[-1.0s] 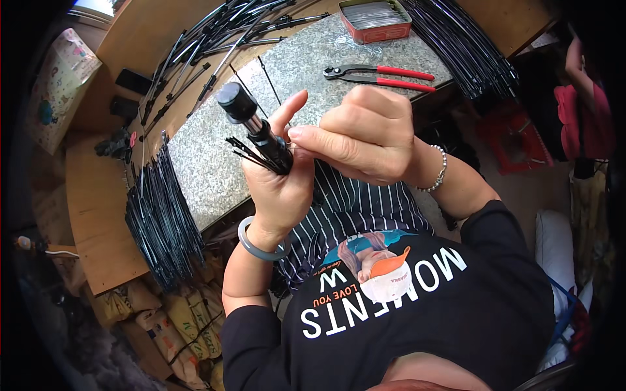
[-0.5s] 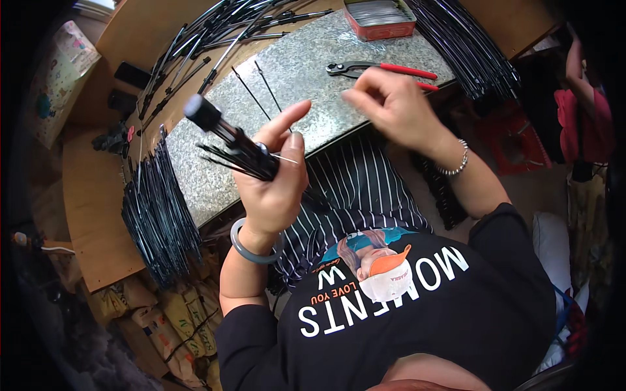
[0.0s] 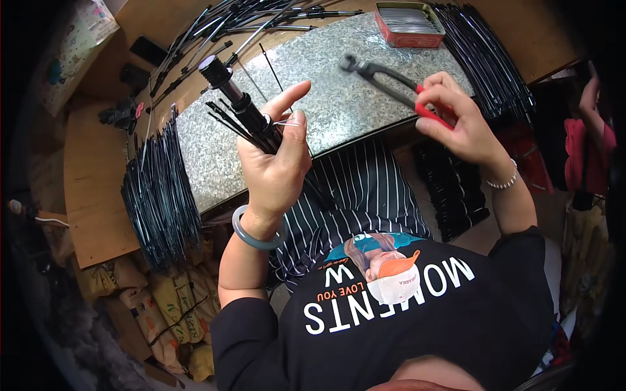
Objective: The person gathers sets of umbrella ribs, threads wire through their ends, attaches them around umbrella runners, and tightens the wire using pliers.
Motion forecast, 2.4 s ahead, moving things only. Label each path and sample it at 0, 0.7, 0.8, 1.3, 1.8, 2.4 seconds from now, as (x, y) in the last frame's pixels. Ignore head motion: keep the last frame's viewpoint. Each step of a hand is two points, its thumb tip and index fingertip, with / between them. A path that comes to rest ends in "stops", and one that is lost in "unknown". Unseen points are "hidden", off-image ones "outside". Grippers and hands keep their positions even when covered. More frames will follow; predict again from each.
black umbrella shaft with ribs and wire: (254, 120) (265, 117) (263, 116) (270, 135) (269, 137) (265, 130)
red-handled pliers: (394, 87) (375, 120) (371, 125) (370, 166) (368, 158) (361, 152)
left hand: (302, 115)/(306, 88) (308, 112)/(309, 87) (308, 110)/(309, 85) (321, 139)/(326, 101) (313, 139)/(321, 108) (310, 137)/(317, 107)
right hand: (422, 124)/(420, 102) (418, 146)/(423, 121) (417, 149)/(422, 124) (400, 178)/(399, 145) (399, 177)/(383, 135) (390, 181)/(377, 156)

